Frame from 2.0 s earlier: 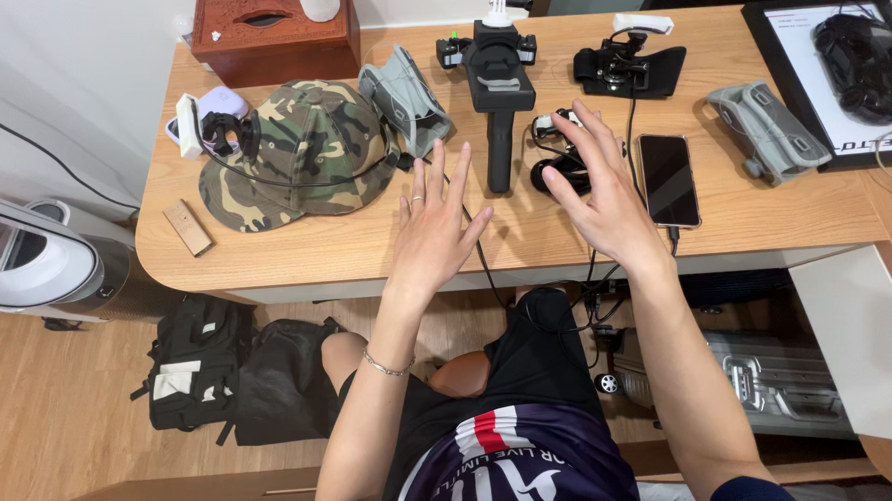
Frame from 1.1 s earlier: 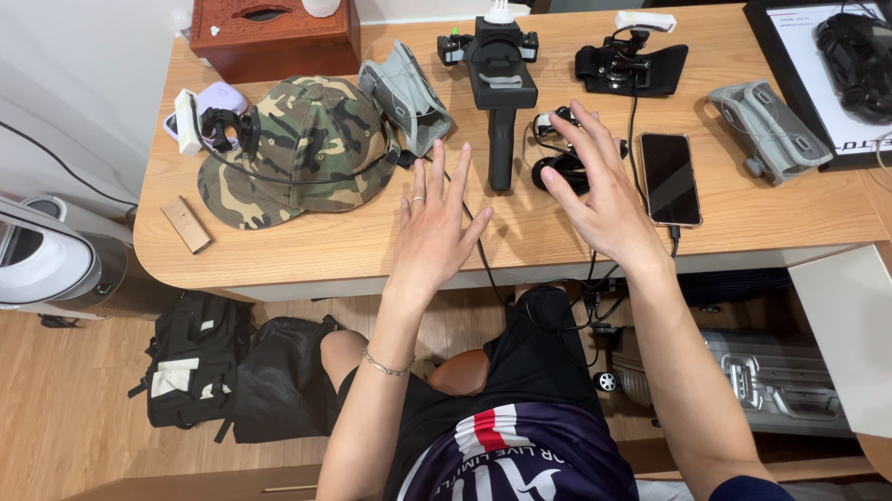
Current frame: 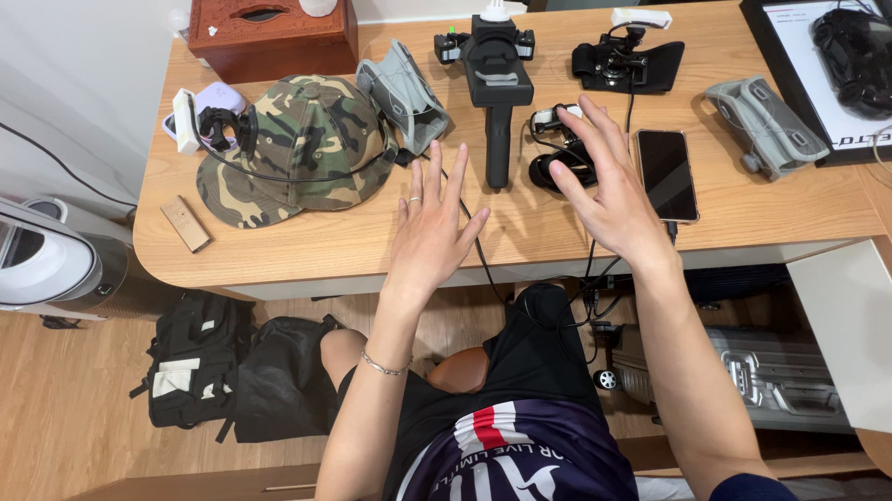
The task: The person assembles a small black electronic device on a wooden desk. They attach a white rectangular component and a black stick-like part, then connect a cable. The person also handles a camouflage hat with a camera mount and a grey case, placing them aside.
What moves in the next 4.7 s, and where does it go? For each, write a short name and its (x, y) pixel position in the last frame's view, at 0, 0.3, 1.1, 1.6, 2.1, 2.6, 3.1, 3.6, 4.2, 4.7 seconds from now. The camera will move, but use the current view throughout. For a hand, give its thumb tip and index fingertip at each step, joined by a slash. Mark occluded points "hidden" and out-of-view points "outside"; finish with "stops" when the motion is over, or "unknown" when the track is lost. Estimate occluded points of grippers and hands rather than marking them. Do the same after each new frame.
black wrist strap mount: (557, 168) (557, 168) (557, 168) (558, 165) (572, 167) (581, 159) (572, 169) stops
white rectangular camera module with cable: (553, 118) (553, 118) (553, 118) (545, 117) (565, 87) (611, 71) (610, 78) (602, 101) (599, 102) (594, 107)
black thumbscrew: hidden hidden hidden hidden (557, 114) (576, 112) (570, 121) (571, 129) (573, 132) (566, 136)
left hand: (490, 212)/(462, 146) (488, 209)/(465, 146) (500, 206)/(481, 144) (502, 206)/(485, 143) (515, 196)/(499, 141) (517, 151)/(528, 110) (555, 147)/(553, 106) (570, 134)/(564, 127) (581, 145)/(560, 129) (573, 140)/(554, 136)
right hand: (550, 169)/(561, 113) (569, 168)/(581, 113) (612, 143)/(615, 110) (558, 135)/(574, 116) (572, 124)/(585, 100) (596, 127)/(616, 102) (590, 137)/(610, 116) (587, 143)/(594, 127) stops

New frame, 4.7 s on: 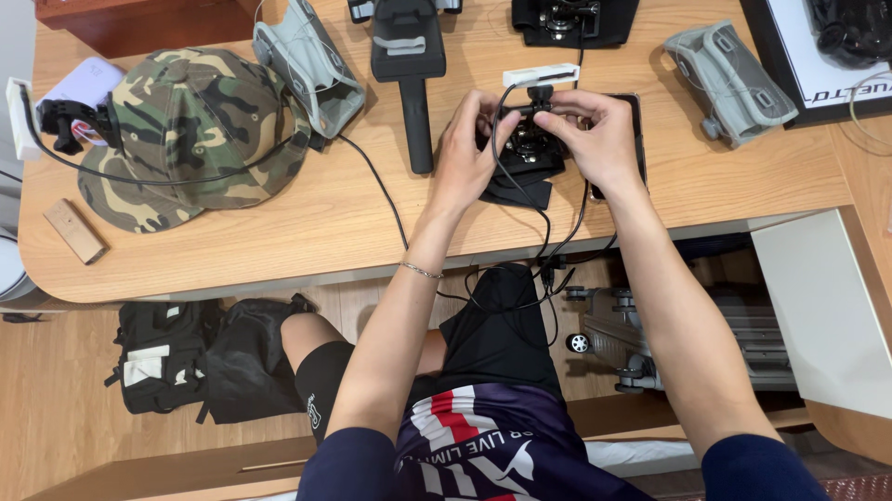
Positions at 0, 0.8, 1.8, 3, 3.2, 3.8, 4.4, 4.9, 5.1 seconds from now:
black thumbscrew: (513, 111) (511, 113) (503, 110) (495, 100) (494, 101) (498, 110) (498, 110) hidden hidden
left hand: (520, 117)/(500, 111) (510, 112)/(489, 117) (492, 107)/(481, 111) (494, 108)/(485, 97) (493, 106)/(481, 98) (480, 116)/(483, 87) (530, 152)/(512, 126) (542, 146)/(522, 138) (542, 143)/(522, 136)
right hand: (539, 121)/(546, 100) (537, 124)/(544, 106) (542, 115)/(551, 96) (539, 120)/(546, 106) (540, 120)/(547, 107) (595, 123)/(599, 106) (544, 125)/(542, 66) (556, 129)/(541, 77) (552, 127)/(540, 66)

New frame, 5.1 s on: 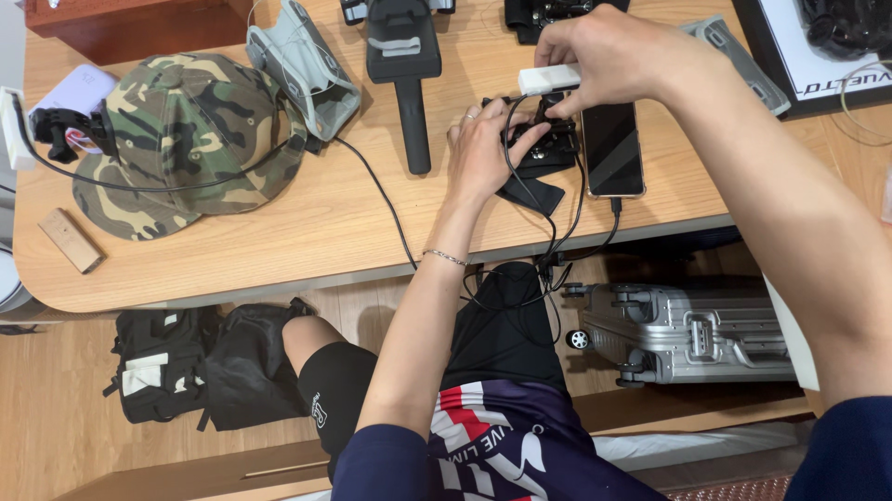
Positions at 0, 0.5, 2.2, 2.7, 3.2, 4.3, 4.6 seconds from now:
white rectangular camera module with cable: (548, 79) (549, 78) hidden (551, 35) (550, 45) (473, 95) (474, 99)
left hand: (547, 131)/(526, 125) (546, 128)/(525, 120) (553, 121)/(533, 105) (553, 128)/(533, 113) (545, 137)/(522, 103) (435, 110)/(384, 74) (438, 97)/(406, 70)

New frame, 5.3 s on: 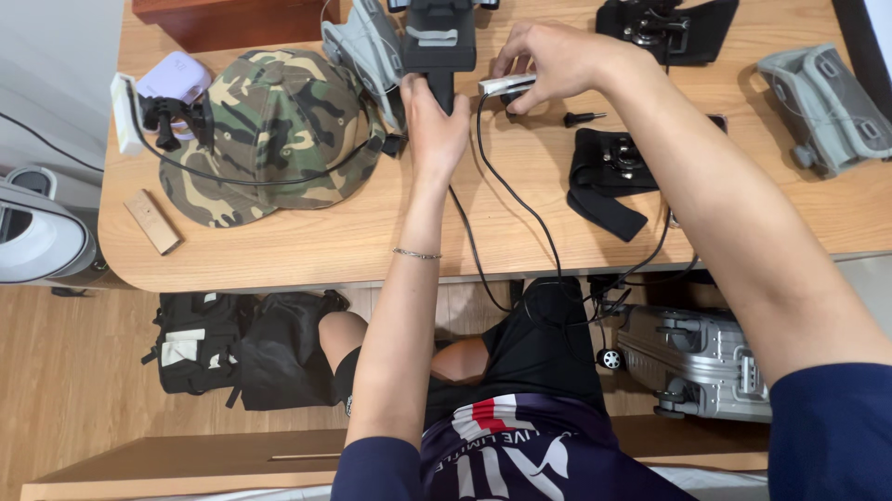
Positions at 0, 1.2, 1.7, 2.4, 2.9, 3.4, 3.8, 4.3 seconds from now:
black thumbscrew: (583, 118) (583, 118) (583, 118) (583, 118) (580, 114) (603, 123) (608, 127) (613, 126)
left hand: (459, 95)/(427, 72) (450, 147)/(416, 98) (460, 145)/(429, 99) (561, 130)/(570, 102) (567, 119)/(556, 113) (587, 131)/(587, 118) (591, 133)/(590, 122) (603, 131)/(605, 119)
right hand: (515, 116)/(499, 76) (514, 121)/(494, 88) (513, 121)/(494, 90) (632, 66)/(630, 43) (664, 134)/(665, 109) (659, 134)/(659, 113) stops

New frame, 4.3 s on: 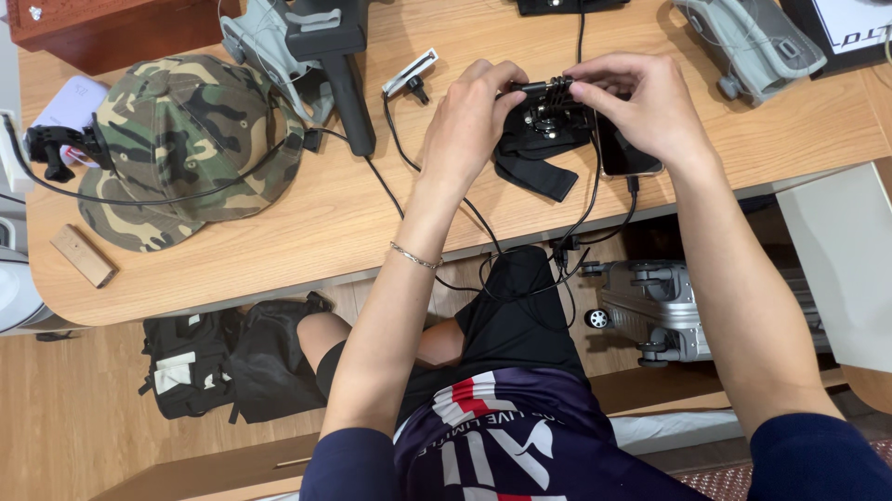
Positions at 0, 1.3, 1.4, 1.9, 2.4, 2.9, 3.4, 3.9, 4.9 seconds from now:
left hand: (522, 95)/(522, 82) (529, 86)/(521, 65) (529, 97)/(520, 59) (534, 95)/(513, 55) (532, 94)/(522, 57) (543, 101)/(523, 54) (537, 84)/(530, 64) (538, 88)/(533, 67) (542, 92)/(531, 56)
right hand: (573, 91)/(572, 72) (573, 91)/(573, 74) (573, 90)/(574, 74) (572, 90)/(573, 74) (572, 92)/(572, 75) (573, 92)/(573, 76) (571, 94)/(571, 79) (571, 94)/(571, 78) (547, 103)/(550, 75)

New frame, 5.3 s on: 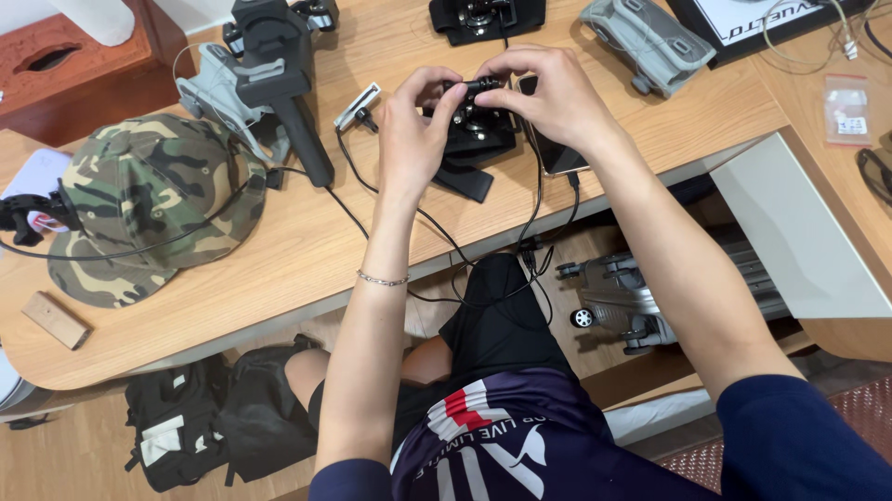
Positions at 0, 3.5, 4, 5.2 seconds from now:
black wrist strap mount: (471, 136) outside stops
left hand: (464, 88)/(456, 80) outside outside outside

